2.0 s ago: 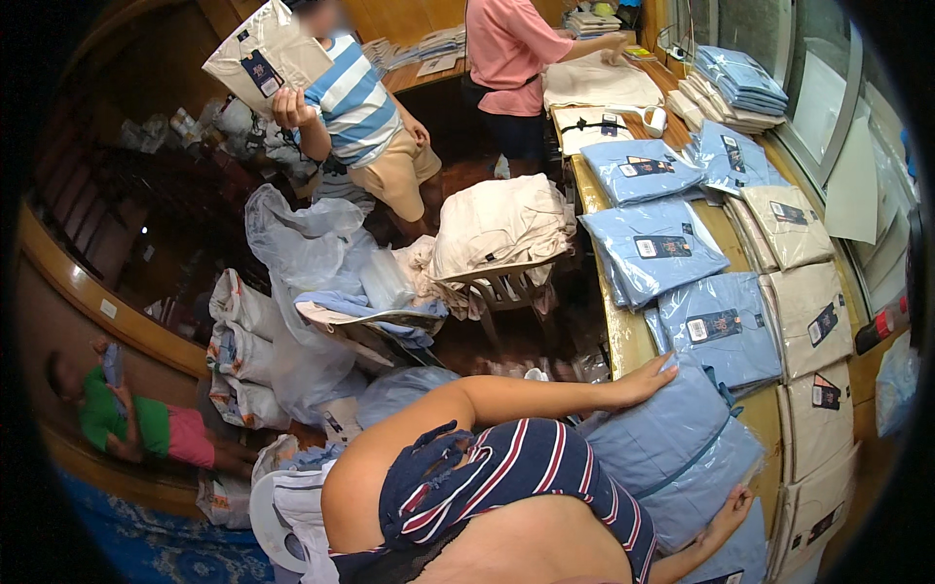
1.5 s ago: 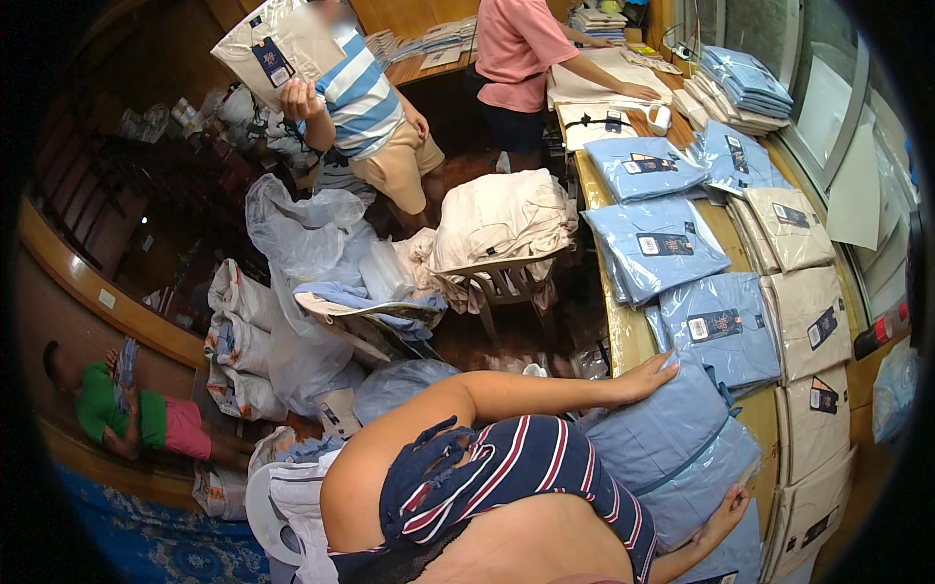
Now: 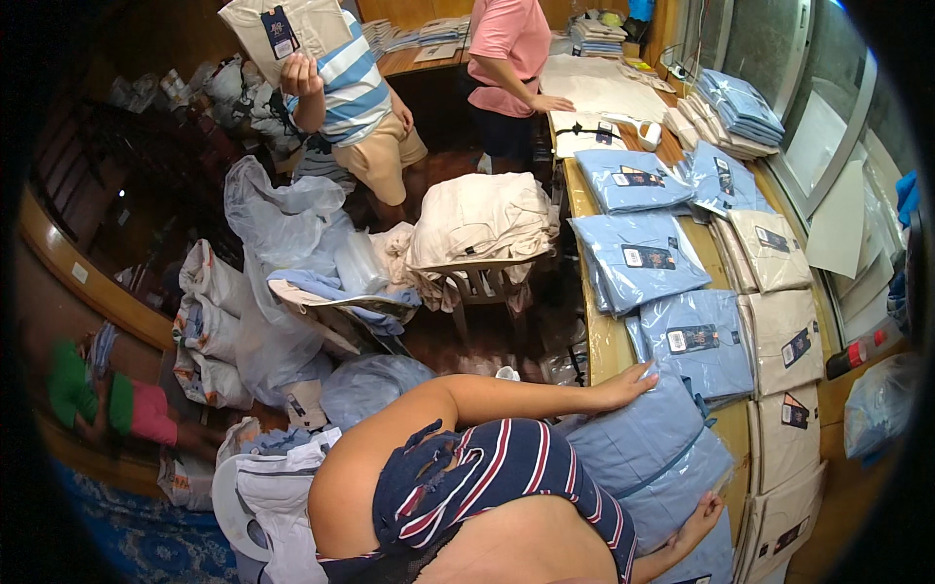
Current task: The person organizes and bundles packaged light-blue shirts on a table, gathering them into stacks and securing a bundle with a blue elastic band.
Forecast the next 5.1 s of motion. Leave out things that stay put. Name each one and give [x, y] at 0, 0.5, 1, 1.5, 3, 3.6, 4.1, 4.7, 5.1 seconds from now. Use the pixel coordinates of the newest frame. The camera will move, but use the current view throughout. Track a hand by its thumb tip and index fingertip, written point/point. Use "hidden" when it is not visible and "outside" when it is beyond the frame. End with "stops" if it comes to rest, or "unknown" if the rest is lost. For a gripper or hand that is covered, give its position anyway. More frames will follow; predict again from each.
left hand: [655, 376]/[652, 363] [632, 405]/[620, 381] [610, 457]/[618, 409] [615, 431]/[609, 417] [586, 431]/[598, 419] [621, 403]/[641, 399] [672, 447]/[695, 428] [728, 416]/[736, 409] [735, 408]/[734, 408]
right hand: [706, 496]/[715, 493] [701, 502]/[715, 499] [711, 491]/[733, 478] [741, 439]/[733, 442] [728, 424]/[732, 426] [711, 425]/[728, 416] [726, 411]/[726, 421] [755, 435]/[742, 438] [733, 426]/[735, 433]

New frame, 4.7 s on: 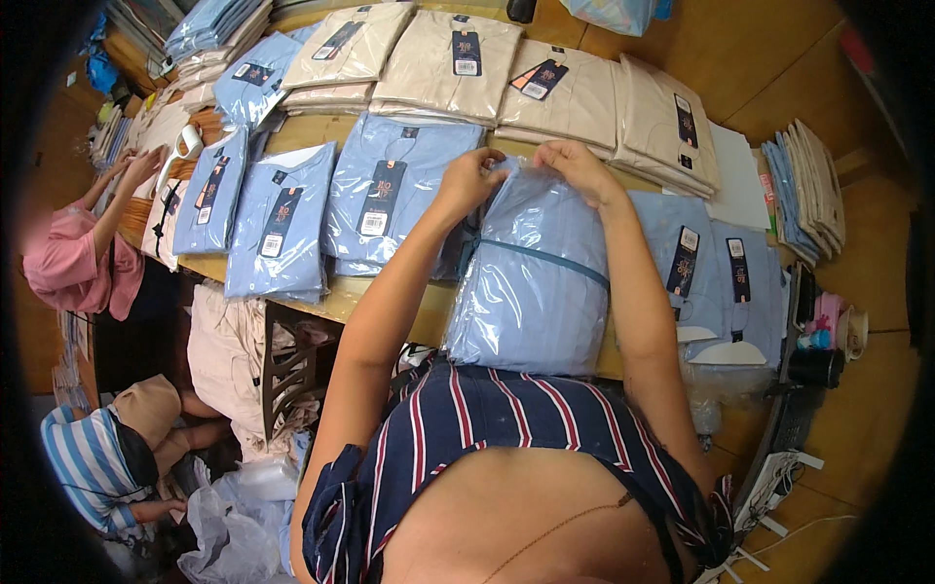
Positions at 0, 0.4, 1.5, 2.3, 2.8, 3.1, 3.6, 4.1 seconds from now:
tied bundle of packaged light-blue shirts: [532, 269] [525, 266] [529, 268] [533, 271] [540, 266] [576, 243] [611, 277] [591, 269]
left hand: [497, 171]/[494, 157] [493, 159]/[493, 158] [473, 219]/[464, 200] [496, 165]/[496, 163] [502, 219]/[470, 186] [520, 236]/[466, 166] [537, 317]/[467, 209] [597, 314]/[568, 277]
right hand: [537, 150]/[532, 165] [513, 169]/[523, 166] [587, 201]/[584, 194] [589, 186]/[591, 185] [609, 244]/[612, 248] [639, 273]/[682, 229] [681, 328]/[747, 259] [598, 265]/[584, 201]

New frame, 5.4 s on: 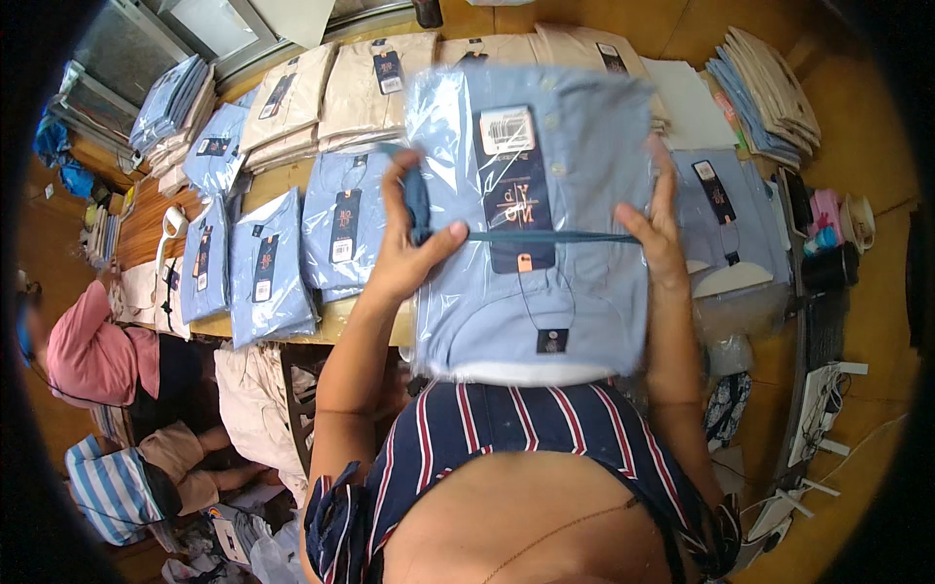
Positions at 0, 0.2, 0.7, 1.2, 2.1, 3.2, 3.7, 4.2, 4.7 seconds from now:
tied bundle of packaged light-blue shirts: [532, 231] [536, 185] [540, 204] [523, 168] [525, 266] [528, 352] [540, 357] [558, 242] [586, 207]
left hand: [462, 230]/[415, 166] [452, 266]/[427, 199] [462, 259]/[394, 179] [471, 209]/[433, 149] [433, 256]/[427, 252] [515, 228]/[505, 234] [520, 221]/[506, 219] [490, 301]/[474, 276] [469, 272]/[420, 217]
right hand: [620, 216]/[653, 145] [647, 217]/[705, 142] [615, 270]/[648, 166] [589, 137]/[586, 82] [613, 266]/[625, 248] [539, 222]/[561, 244] [539, 220]/[561, 236] [604, 160]/[616, 183] [664, 205]/[658, 190]

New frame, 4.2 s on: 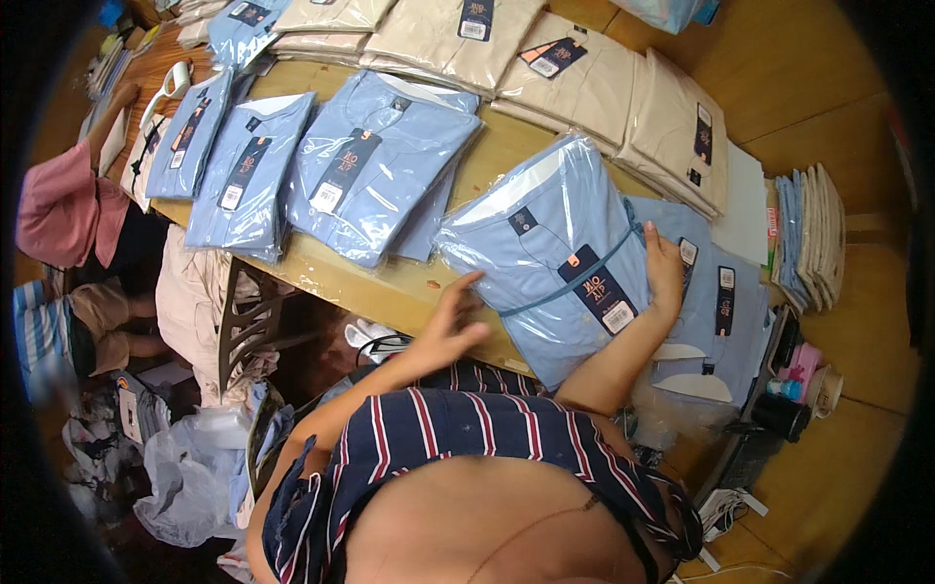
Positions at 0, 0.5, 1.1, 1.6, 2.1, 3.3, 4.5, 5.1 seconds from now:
tied bundle of packaged light-blue shirts: [555, 263] [604, 257] [579, 286] [548, 284] [501, 383] [379, 534] stops
left hand: [475, 314]/[468, 278] [479, 304]/[467, 247] [463, 346]/[460, 371] [477, 324]/[464, 246] [516, 388]/[545, 354] [469, 510]/[500, 492] [419, 514]/[442, 513] [413, 512]/[430, 521]
right hand: [649, 224]/[645, 248] [680, 299]/[680, 280] [720, 383]/[731, 326] [666, 368]/[674, 311] [484, 456]/[493, 430] [340, 525]/[324, 522] [359, 457]/[363, 457] [343, 451]/[355, 454]

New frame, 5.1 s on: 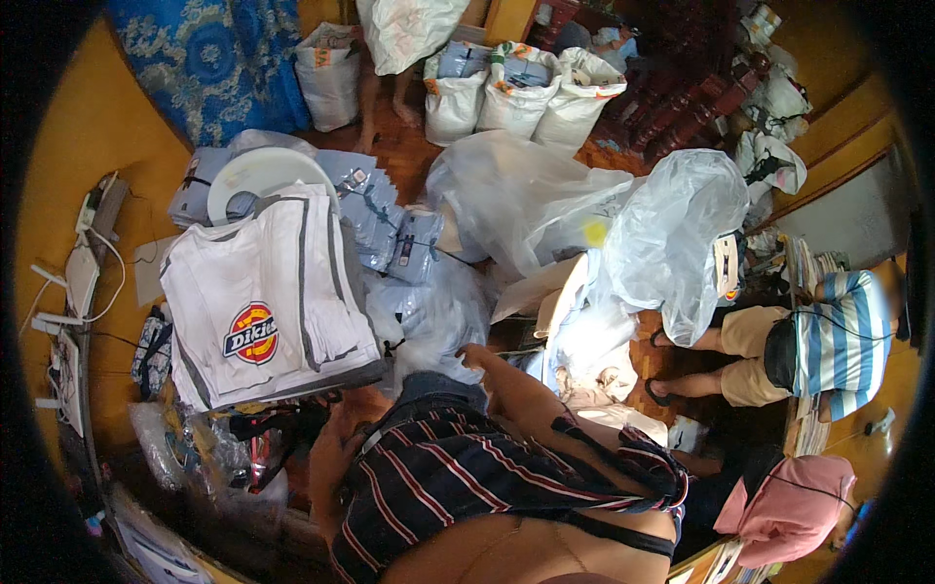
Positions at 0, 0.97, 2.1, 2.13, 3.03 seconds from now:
left hand: [361, 437]/[338, 406] [369, 434]/[357, 417] [344, 455]/[339, 453] [347, 454]/[343, 452] [407, 557]/[401, 558]
right hand: [465, 364]/[451, 355] [466, 375]/[454, 367] [310, 321]/[292, 304] [317, 316]/[299, 299] [278, 326]/[266, 324]

